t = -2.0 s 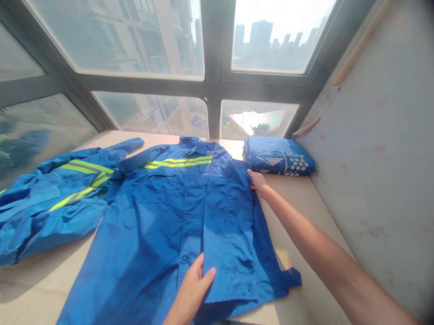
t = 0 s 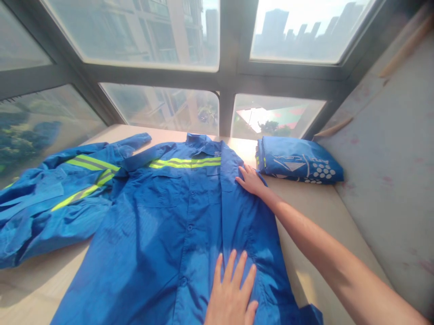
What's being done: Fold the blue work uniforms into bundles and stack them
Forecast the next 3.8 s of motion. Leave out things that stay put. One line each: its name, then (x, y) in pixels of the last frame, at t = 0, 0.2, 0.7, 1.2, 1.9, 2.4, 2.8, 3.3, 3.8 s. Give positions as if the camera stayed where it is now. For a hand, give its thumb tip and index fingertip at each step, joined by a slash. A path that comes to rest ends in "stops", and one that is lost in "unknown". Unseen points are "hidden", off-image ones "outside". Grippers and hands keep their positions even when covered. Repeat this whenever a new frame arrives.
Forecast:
blue work shirt with reflective stripes: (190, 229) (189, 227) (190, 231) (189, 234) (199, 238) (214, 238) (213, 239) (209, 228) (209, 231)
left hand: (253, 299)/(258, 266) (248, 297)/(255, 266) outside/(263, 320) outside outside (234, 306)/(240, 290) (124, 210)/(120, 202) (126, 172)/(125, 173) unknown
right hand: (236, 178)/(239, 168) (235, 179)/(237, 168) (250, 186)/(247, 177) (250, 188)/(247, 179) (234, 177)/(232, 167) (240, 176)/(238, 168) stops

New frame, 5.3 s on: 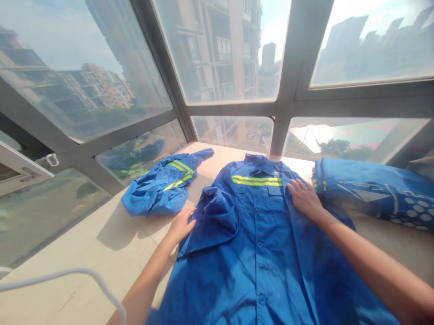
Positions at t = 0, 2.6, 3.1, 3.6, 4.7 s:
blue work shirt with reflective stripes: (259, 242) (259, 245) (257, 247) (257, 245) (259, 231)
left hand: (197, 221)/(199, 213) (197, 190)/(199, 191) (187, 252)/(186, 237) (222, 252)/(223, 236) (215, 189)/(213, 183)

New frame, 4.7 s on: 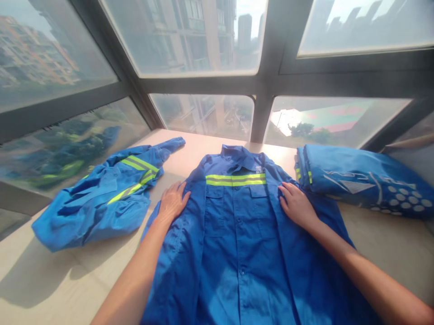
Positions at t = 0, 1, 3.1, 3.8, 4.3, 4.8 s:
blue work shirt with reflective stripes: (241, 238) (241, 234) (239, 229) (239, 230) (238, 225) (238, 224)
left hand: (186, 191)/(183, 183) (169, 194)/(169, 190) (216, 154)/(214, 153) (218, 149)/(216, 149) (225, 165)/(230, 160) (235, 165)/(233, 161)
right hand: (281, 196)/(278, 187) (217, 157)/(217, 156) (246, 150)/(249, 152) (242, 146)/(244, 144) (245, 157)/(245, 152) (241, 164)/(241, 159)

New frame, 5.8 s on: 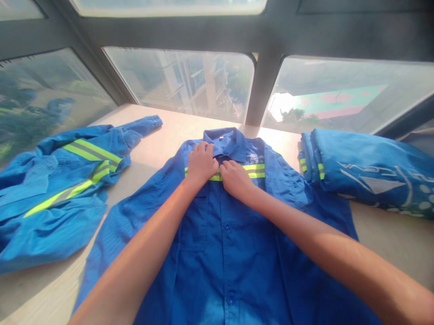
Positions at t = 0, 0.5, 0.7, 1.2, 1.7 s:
blue work shirt with reflective stripes: (227, 227) (227, 230) (226, 234) (224, 282) (235, 288)
left hand: (214, 160)/(214, 149) (222, 183)/(224, 174) (222, 182)/(226, 172) (253, 302)/(244, 257) (242, 284)/(244, 252)
right hand: (225, 175)/(221, 173) (224, 174)/(220, 168) (224, 173)/(219, 167) outside/(324, 291) outside

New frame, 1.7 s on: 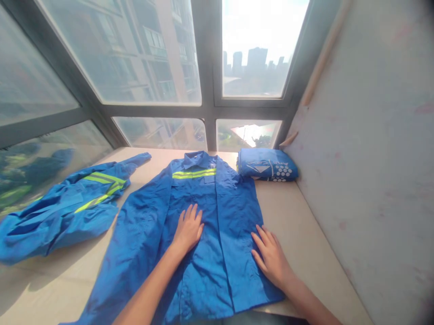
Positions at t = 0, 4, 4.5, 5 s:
blue work shirt with reflective stripes: (198, 226) (176, 239) (193, 226) (195, 226)
right hand: (255, 251)/(249, 235) (205, 204)/(202, 196) (213, 195)/(209, 188) (217, 196)/(213, 189)

